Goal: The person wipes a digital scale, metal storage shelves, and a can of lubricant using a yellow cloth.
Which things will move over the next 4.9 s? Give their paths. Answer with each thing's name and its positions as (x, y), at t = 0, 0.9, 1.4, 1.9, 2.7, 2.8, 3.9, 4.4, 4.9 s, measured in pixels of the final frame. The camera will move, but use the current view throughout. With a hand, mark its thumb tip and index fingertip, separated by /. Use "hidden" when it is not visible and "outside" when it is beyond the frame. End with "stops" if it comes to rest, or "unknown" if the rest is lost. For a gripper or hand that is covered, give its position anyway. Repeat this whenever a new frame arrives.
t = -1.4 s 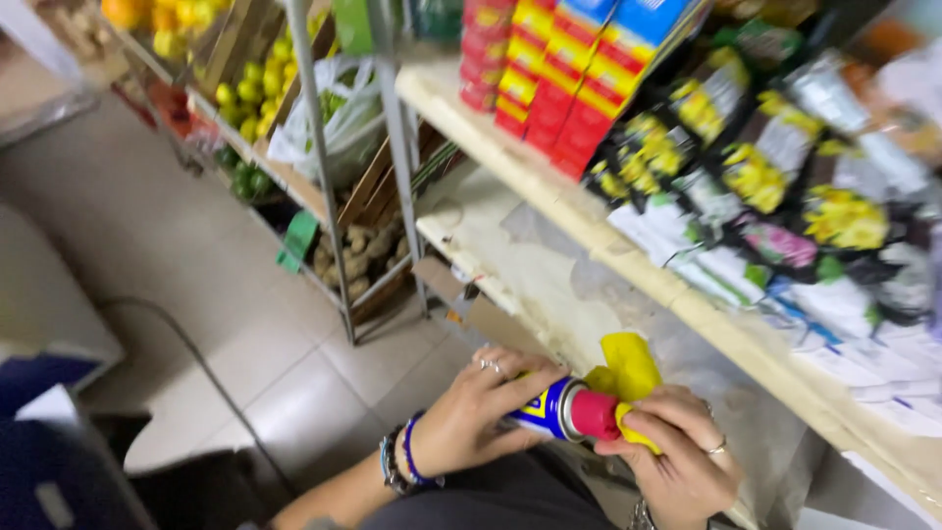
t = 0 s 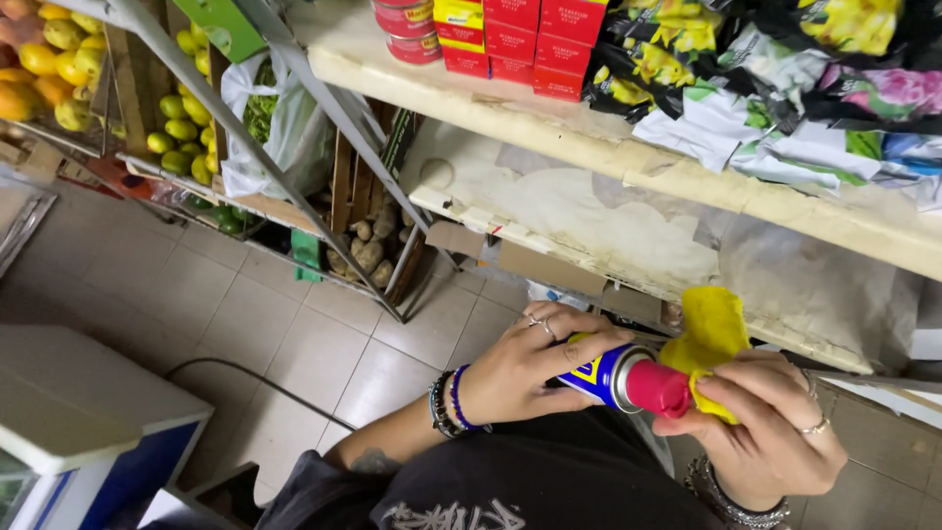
blue and yellow WD-40 spray can: (601, 371) (649, 345) (649, 348) (659, 347) (633, 336) (636, 333) (611, 335) (656, 345) (641, 343)
yellow cloth: (709, 342) (771, 321) (773, 321) (788, 399) (732, 324) (726, 321) (723, 351) (770, 364) (782, 365)
red plastic cap: (658, 389) (730, 362) (744, 358) (749, 347) (682, 350) (685, 347) (703, 350) (747, 359) (790, 333)
left hand: (605, 397)/(622, 338) (656, 378)/(675, 316) (664, 362)/(684, 317) (681, 369)/(684, 312) (646, 366)/(649, 302) (647, 365)/(651, 302) (627, 336)/(656, 312) (685, 348)/(692, 319) (660, 380)/(659, 311)
right hand: (654, 418)/(702, 381) (729, 375)/(763, 379) (760, 382)/(783, 383) (836, 409)/(845, 379) (810, 329)/(816, 314) (827, 340)/(820, 322) (714, 380)/(733, 348) (767, 358)/(767, 331) (801, 344)/(814, 305)

